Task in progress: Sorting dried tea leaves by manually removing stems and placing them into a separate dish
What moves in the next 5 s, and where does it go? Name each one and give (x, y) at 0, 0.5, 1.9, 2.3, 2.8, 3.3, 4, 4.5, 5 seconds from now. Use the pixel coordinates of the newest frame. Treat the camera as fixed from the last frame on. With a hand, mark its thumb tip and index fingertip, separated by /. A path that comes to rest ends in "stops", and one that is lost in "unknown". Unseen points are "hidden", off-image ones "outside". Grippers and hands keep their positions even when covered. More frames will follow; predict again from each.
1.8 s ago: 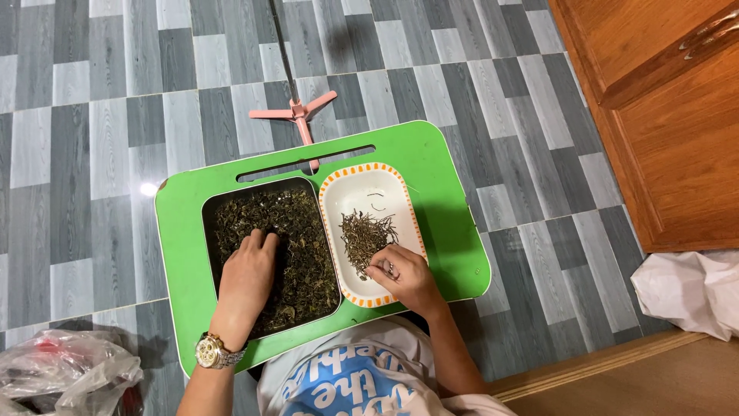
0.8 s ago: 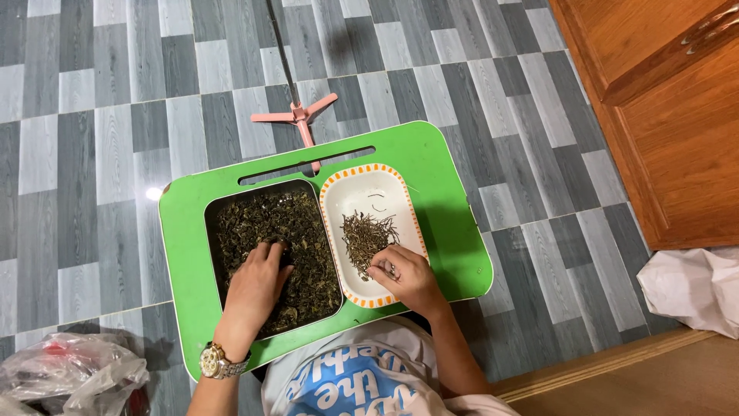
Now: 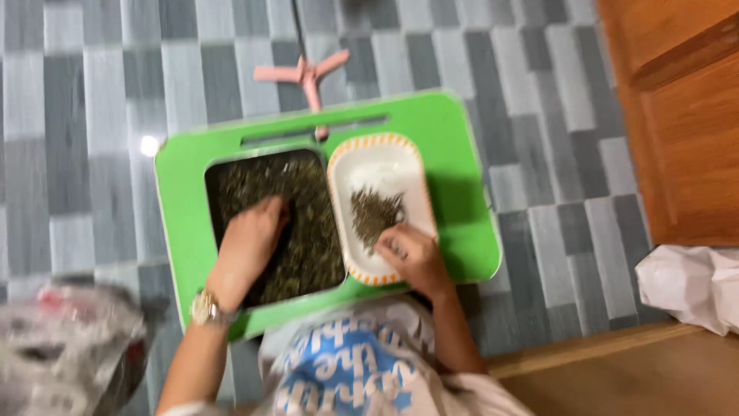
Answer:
left hand: (272, 223)/(277, 212) (271, 214)/(271, 212) (291, 241)/(293, 233) (293, 234)/(295, 230) (295, 244)/(290, 240) (322, 244)/(319, 242) (379, 238)/(378, 241) (361, 236)/(368, 233) (260, 231)/(248, 235)
right hand: (377, 245)/(379, 243) (369, 251)/(377, 253) (370, 249)/(376, 247) (370, 245)/(374, 242) (374, 242)/(378, 242) (371, 242)/(379, 244) (387, 237)/(386, 236) stops

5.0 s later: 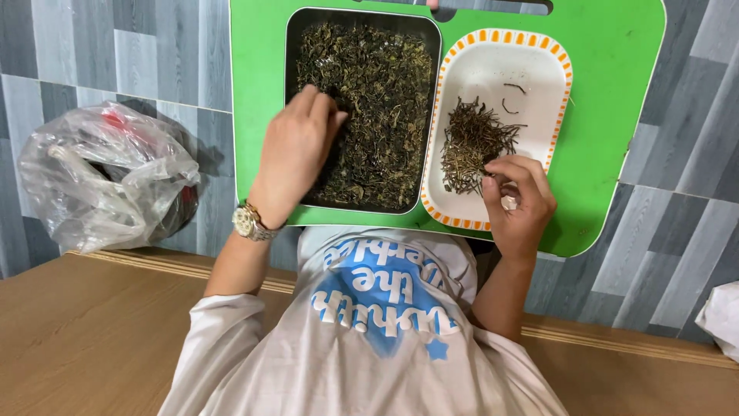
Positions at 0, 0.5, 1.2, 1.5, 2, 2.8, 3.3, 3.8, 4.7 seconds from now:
left hand: (344, 117)/(328, 117) (326, 97)/(332, 93) (337, 97)/(334, 106) (334, 107)/(332, 106) (346, 153)/(342, 150) (341, 143)/(350, 137) (466, 176)/(462, 170) (478, 171)/(483, 160) outside/(319, 404)

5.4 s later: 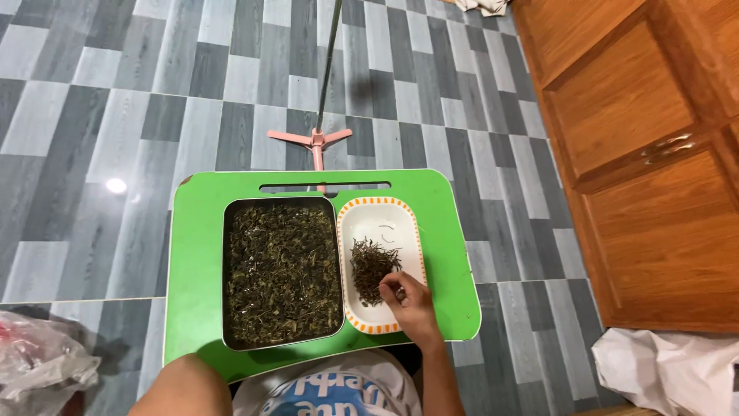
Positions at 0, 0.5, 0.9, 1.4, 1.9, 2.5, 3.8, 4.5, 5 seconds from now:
right hand: (379, 287)/(382, 287) (381, 286)/(383, 289) (379, 292)/(380, 293) (379, 296)/(380, 297) (305, 331)/(299, 288) (299, 308)/(280, 279) (292, 288)/(288, 283) (294, 286)/(294, 285) (323, 286)/(320, 284)

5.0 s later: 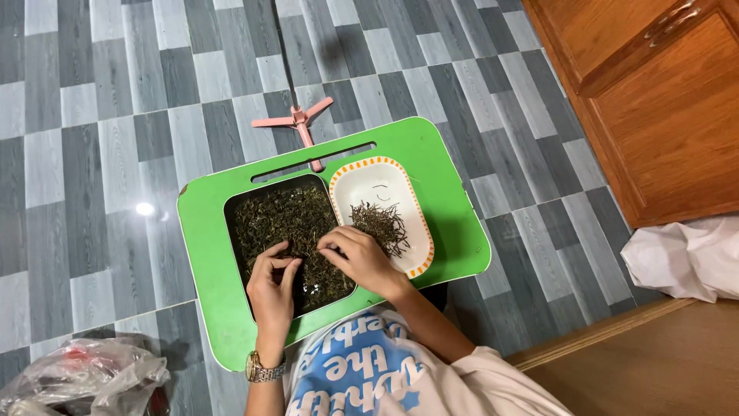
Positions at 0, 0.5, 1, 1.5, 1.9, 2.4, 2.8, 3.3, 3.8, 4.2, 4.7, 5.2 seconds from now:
left hand: (299, 259)/(290, 264) (299, 262)/(289, 274) (296, 262)/(293, 265) (304, 269)/(303, 265) (307, 275)/(304, 267) (307, 275)/(303, 270) (303, 276)/(297, 267) (292, 269)/(293, 261) (298, 274)/(297, 263) (288, 272)/(285, 262) (302, 277)/(300, 266) (290, 270)/(288, 245)
right hand: (322, 248)/(318, 247) (384, 236)/(386, 236) (379, 232)/(382, 233) (342, 254)/(340, 251) (303, 272)/(307, 269) (309, 270)/(304, 270) (310, 275)/(305, 274) (306, 276)/(304, 268) (305, 274)/(306, 276) (308, 273)/(307, 272) (310, 275)/(306, 272) (375, 237)/(379, 236)

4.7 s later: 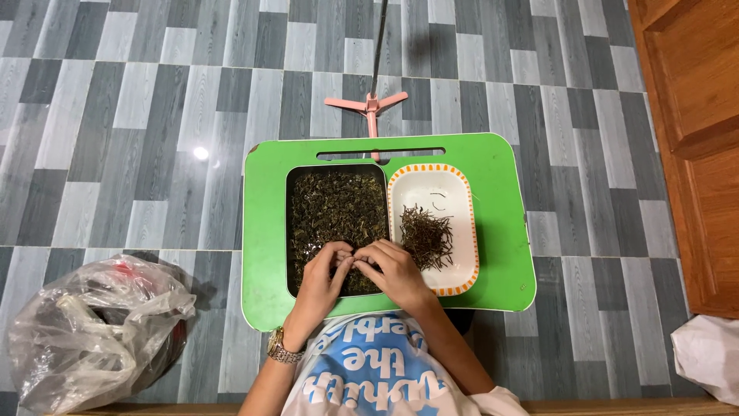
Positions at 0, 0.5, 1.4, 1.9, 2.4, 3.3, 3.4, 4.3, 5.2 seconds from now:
left hand: (351, 260)/(353, 249) (339, 250)/(344, 226) (334, 255)/(335, 246) (335, 252)/(341, 241) (342, 250)/(340, 249) (342, 255)/(340, 252) (345, 255)/(339, 255) (350, 254)/(345, 253) (358, 259)/(347, 258)
right hand: (358, 261)/(355, 257) (429, 242)/(433, 242) (412, 245)/(416, 247) (413, 247)/(416, 249) (412, 249)/(414, 249) (409, 249)/(412, 249) (409, 250)/(411, 249) (388, 258)/(392, 254) (363, 252)/(366, 250)

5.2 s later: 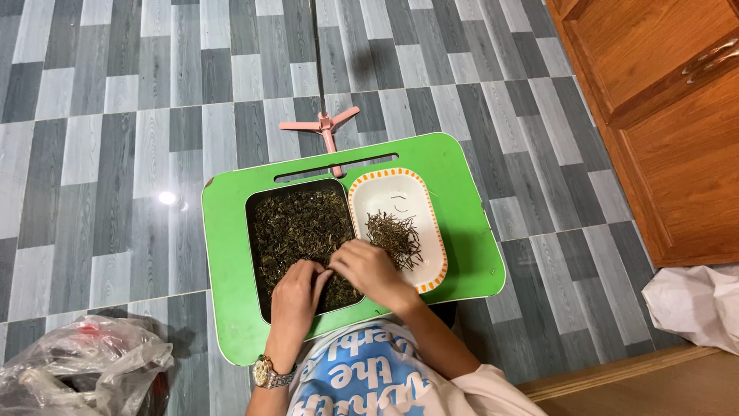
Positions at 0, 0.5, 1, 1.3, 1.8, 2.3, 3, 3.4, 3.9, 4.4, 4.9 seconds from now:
left hand: (329, 273)/(318, 274) (309, 272)/(304, 262) (313, 271)/(307, 273) (311, 271)/(303, 276) (315, 270)/(305, 277) (309, 276)/(299, 279) (279, 295)/(280, 290) (287, 287)/(289, 275) (306, 296)/(284, 251) (311, 283)/(291, 246) (309, 269)/(309, 255)
right hand: (333, 264)/(335, 262) (400, 239)/(402, 231) (327, 271)/(312, 253) (315, 275)/(312, 265) (313, 273)/(315, 270) (357, 257)/(357, 256) (344, 288)/(338, 261) (335, 291)/(315, 259) (326, 286)/(308, 260) (316, 276)/(304, 258) (314, 277)/(318, 262)

